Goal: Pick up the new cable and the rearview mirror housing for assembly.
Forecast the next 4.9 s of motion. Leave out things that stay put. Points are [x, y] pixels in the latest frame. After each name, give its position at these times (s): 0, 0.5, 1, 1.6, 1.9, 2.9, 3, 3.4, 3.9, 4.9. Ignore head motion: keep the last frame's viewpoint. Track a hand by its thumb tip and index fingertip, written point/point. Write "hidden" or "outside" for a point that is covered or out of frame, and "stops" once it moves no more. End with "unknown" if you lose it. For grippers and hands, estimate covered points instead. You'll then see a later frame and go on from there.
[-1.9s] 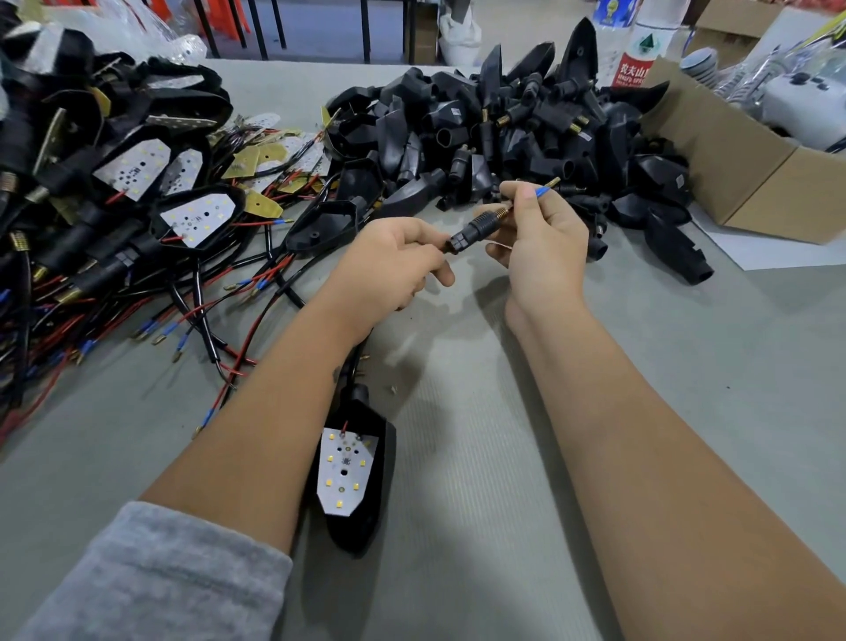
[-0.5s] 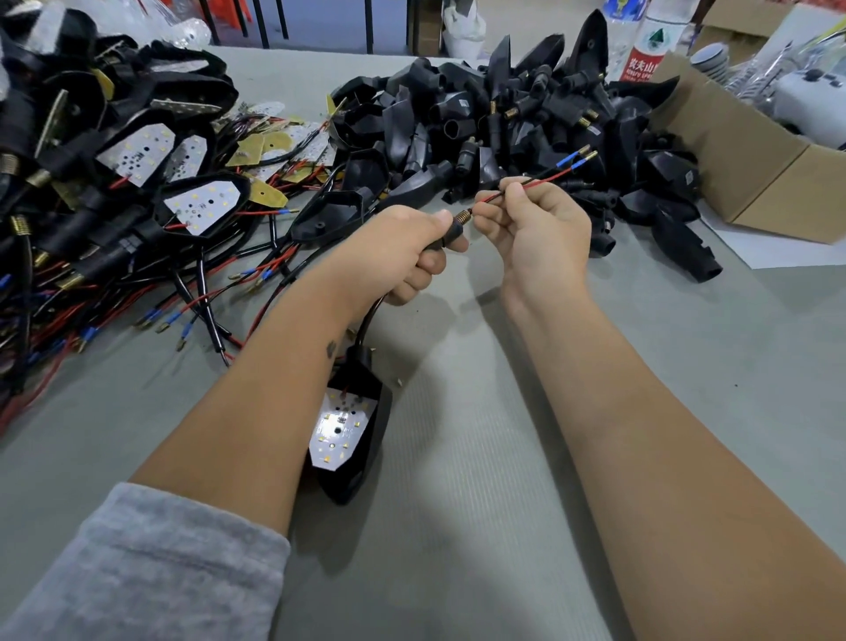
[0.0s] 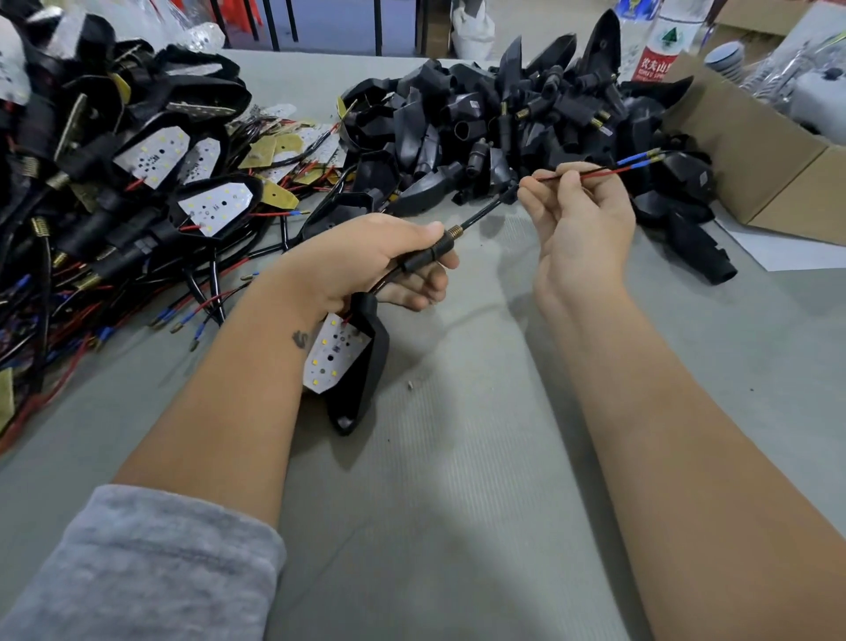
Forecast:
black housing assembly with LED board, stem and cable: [346, 359] [363, 363] [389, 323] [406, 250] [425, 228] [409, 201] [403, 201] [276, 129] outside outside
left hand: [439, 225]/[453, 267] [432, 204]/[453, 241] [454, 227]/[469, 259] [437, 217]/[419, 201] [432, 202]/[422, 214] [390, 180]/[387, 197] [387, 181]/[378, 193] [296, 115]/[291, 118] outside [301, 191]/[306, 223]
right hand: [569, 180]/[560, 172] [468, 195]/[454, 197] [525, 182]/[513, 187] [479, 184]/[482, 178] [482, 195]/[496, 184] [473, 195]/[478, 180] [465, 195]/[469, 176] [396, 177]/[371, 150] outside [402, 251]/[392, 258]

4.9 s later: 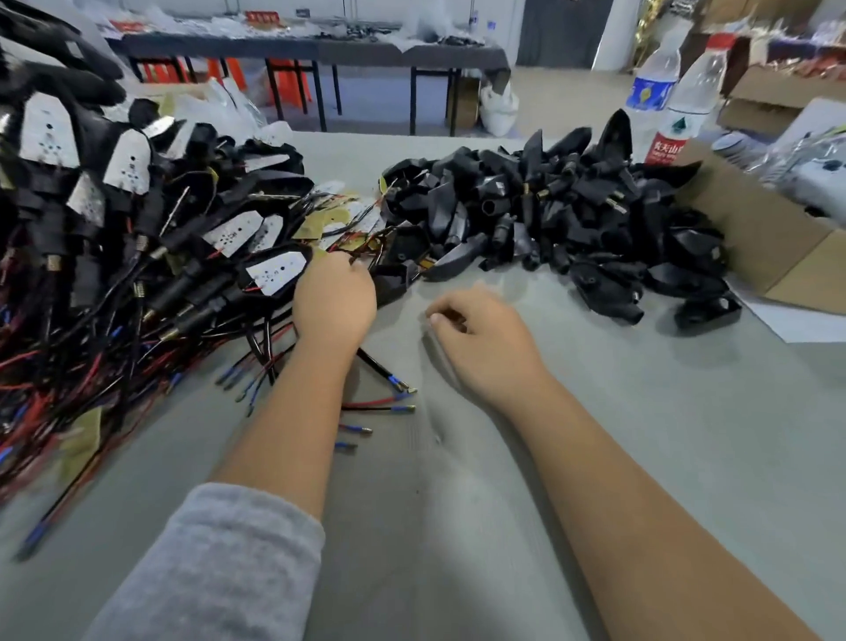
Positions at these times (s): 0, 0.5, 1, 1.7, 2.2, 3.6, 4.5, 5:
black cable with white LED board: [368, 359] [531, 267] [538, 274] [541, 273] [591, 253] [579, 274] [635, 273] [610, 282]
black mirror housing shell: [605, 291] [605, 291] [580, 291] [547, 292] [505, 296] [474, 306] [474, 293] [479, 271]
left hand: [346, 258]/[349, 286] [491, 271]/[514, 252] [462, 276]/[429, 309] [454, 295]/[451, 314] [466, 293]/[462, 313] [453, 304]/[467, 274] [442, 289]/[452, 263] [446, 267]/[417, 230]
right hand: [434, 314]/[424, 320] [505, 258]/[502, 283] [583, 252]/[556, 266] [563, 258]/[556, 252] [550, 252]/[530, 269] [482, 279]/[481, 280] [542, 259]/[534, 265] [503, 267]/[499, 270]

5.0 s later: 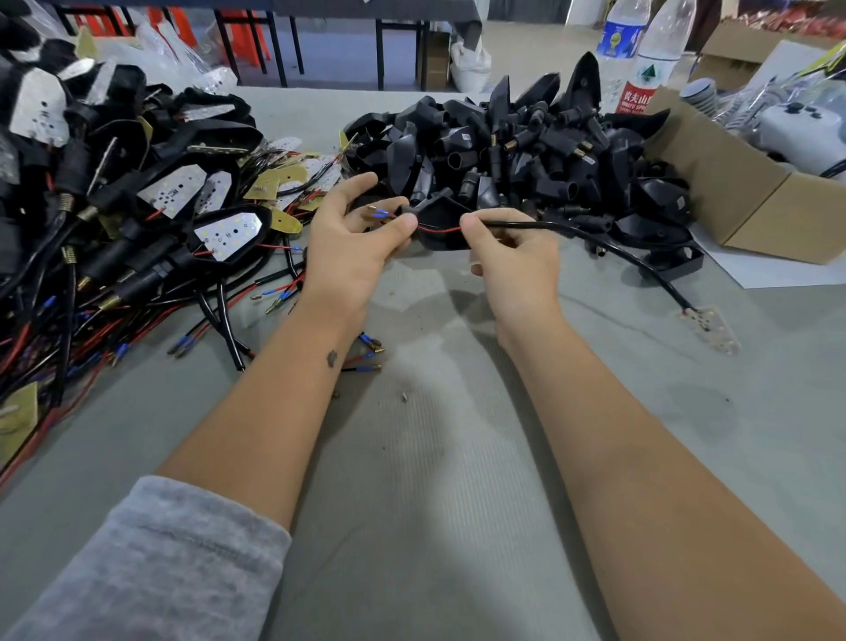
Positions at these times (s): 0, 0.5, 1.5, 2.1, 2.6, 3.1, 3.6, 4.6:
black cable with white LED board: [575, 231] [549, 235] [526, 224] [506, 228] [470, 224] [412, 223] [352, 210] [409, 208]
black mirror housing shell: [440, 222] [434, 224] [428, 217] [432, 224] [430, 226] [412, 219] [436, 235] [443, 345]
left hand: [409, 223]/[377, 183] [405, 212]/[430, 201] [369, 209]/[403, 212] [388, 210]/[425, 217] [380, 206]/[413, 216] [343, 208]/[378, 211] [393, 209]/[416, 216] [462, 251]/[444, 294]
right hand: [468, 221]/[464, 224] [442, 232]/[439, 229] [482, 212]/[484, 225] [461, 222]/[455, 224] [431, 234]/[452, 272] [536, 203]/[518, 215] [457, 234]/[451, 243] [443, 229]/[437, 236]

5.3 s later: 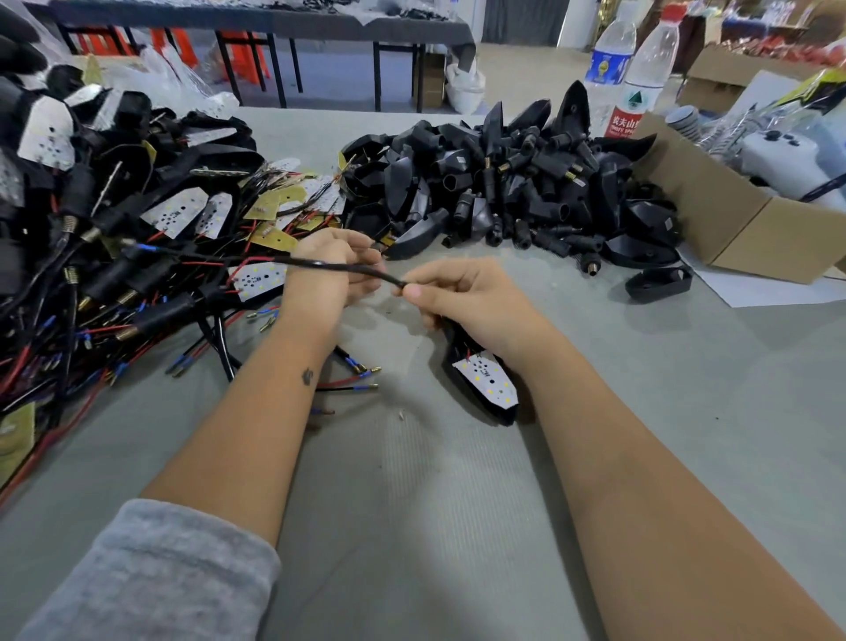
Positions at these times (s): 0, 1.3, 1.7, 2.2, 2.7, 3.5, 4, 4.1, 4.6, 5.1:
black cable with white LED board: [364, 270] [382, 334] [377, 356] [382, 378] [384, 383] [387, 388] [391, 386] [390, 387] [390, 384] [391, 379]
black mirror housing shell: [480, 377] [502, 390] [490, 409] [489, 444] [495, 471] [503, 520] [505, 524] stops
black stem connector with brass thread: hidden hidden hidden [473, 234] [466, 234] [482, 240] [480, 239] [481, 239] [474, 239] [459, 242]
left hand: [344, 265]/[369, 247] [329, 227]/[354, 232] [354, 232]/[374, 266] [388, 238]/[394, 248] [426, 243]/[423, 261] [442, 267]/[442, 284] [434, 269]/[427, 284] [435, 267]/[428, 283] [422, 244]/[428, 266] [409, 235]/[413, 254]
right hand: [409, 292]/[398, 290] [419, 264]/[405, 269] [451, 242]/[458, 193] [466, 239]/[462, 242] [459, 237]/[450, 231] [477, 230]/[472, 242] [473, 228]/[469, 238] [469, 229]/[468, 237] [456, 233]/[457, 248] [439, 250]/[442, 235]

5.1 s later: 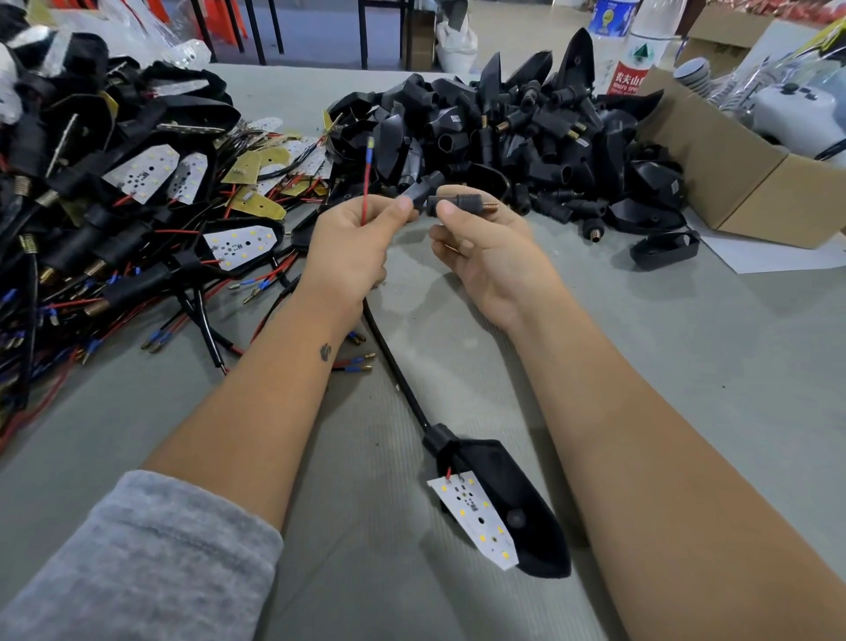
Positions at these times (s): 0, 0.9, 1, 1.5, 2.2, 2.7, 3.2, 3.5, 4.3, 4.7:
black cable with white LED board: [386, 352] [401, 350] [403, 340] [386, 345] [408, 302] [425, 310] [426, 317] [416, 317] [427, 316] [446, 326]
black mirror housing shell: [504, 502] [501, 513] [482, 495] [462, 485] [438, 483] [436, 490] [439, 506] [441, 494] [443, 507] [436, 523]
black stem connector with brass thread: [456, 205] [423, 212] [422, 211] [416, 206] [435, 209] [439, 210] [434, 214] [425, 216] [437, 206] [445, 205]
left hand: [403, 197]/[407, 218] [400, 199]/[404, 227] [398, 198]/[402, 226] [389, 198]/[401, 222] [318, 185]/[327, 164] [397, 212]/[412, 210] [399, 211]/[410, 223] [391, 213]/[402, 223] [399, 210]/[388, 192] [411, 219]/[405, 205]
right hand: [435, 214]/[438, 197] [468, 194]/[441, 196] [487, 194]/[459, 198] [435, 202]/[427, 184] [467, 204]/[455, 190] [470, 203]/[459, 189] [465, 205]/[453, 193] [456, 205]/[444, 193] [463, 203]/[456, 194] [469, 199]/[460, 189]

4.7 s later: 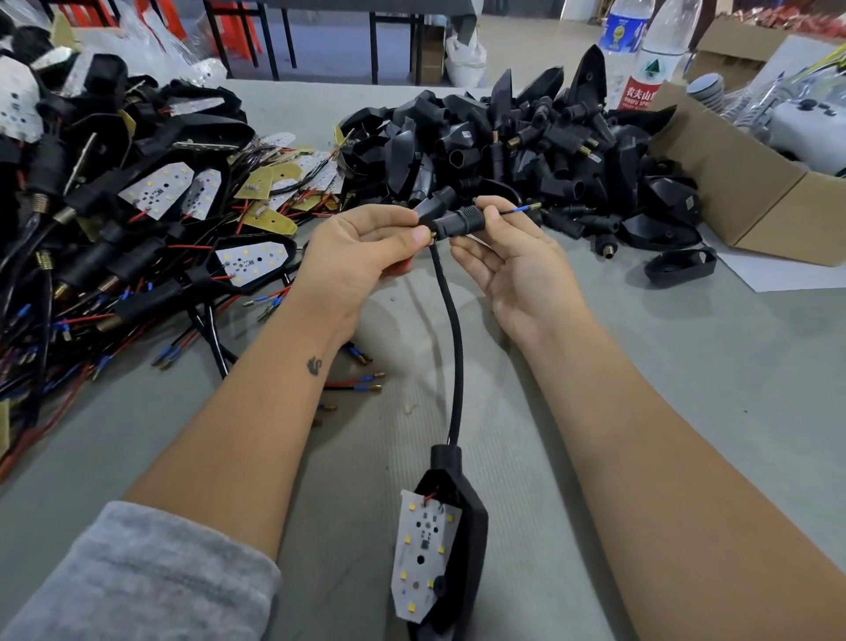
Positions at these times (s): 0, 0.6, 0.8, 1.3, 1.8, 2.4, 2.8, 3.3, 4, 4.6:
black cable with white LED board: [457, 344] [434, 331] [430, 329] [433, 332] [445, 333] [439, 347] [446, 350] [445, 352] [438, 358] [441, 359]
black mirror housing shell: [447, 549] [449, 530] [447, 524] [449, 529] [452, 530] [438, 557] stops
black stem connector with brass thread: [457, 222] [440, 224] [437, 224] [451, 235] [464, 225] [474, 219] [478, 221] [467, 222] [453, 231] [454, 231]
left hand: [423, 236]/[417, 223] [403, 217]/[391, 216] [396, 213]/[384, 214] [416, 223]/[414, 225] [419, 220]/[434, 232] [426, 220]/[440, 217] [432, 228]/[444, 220] [430, 229]/[441, 221] [425, 233]/[434, 232] [424, 230]/[434, 247]
right hand: [482, 216]/[472, 206] [449, 230]/[460, 213] [441, 241]/[446, 213] [442, 241]/[444, 217] [460, 225]/[460, 211] [489, 205]/[468, 203] [491, 207]/[474, 204] [479, 209]/[467, 205] [458, 223]/[456, 218] [460, 221]/[455, 219]

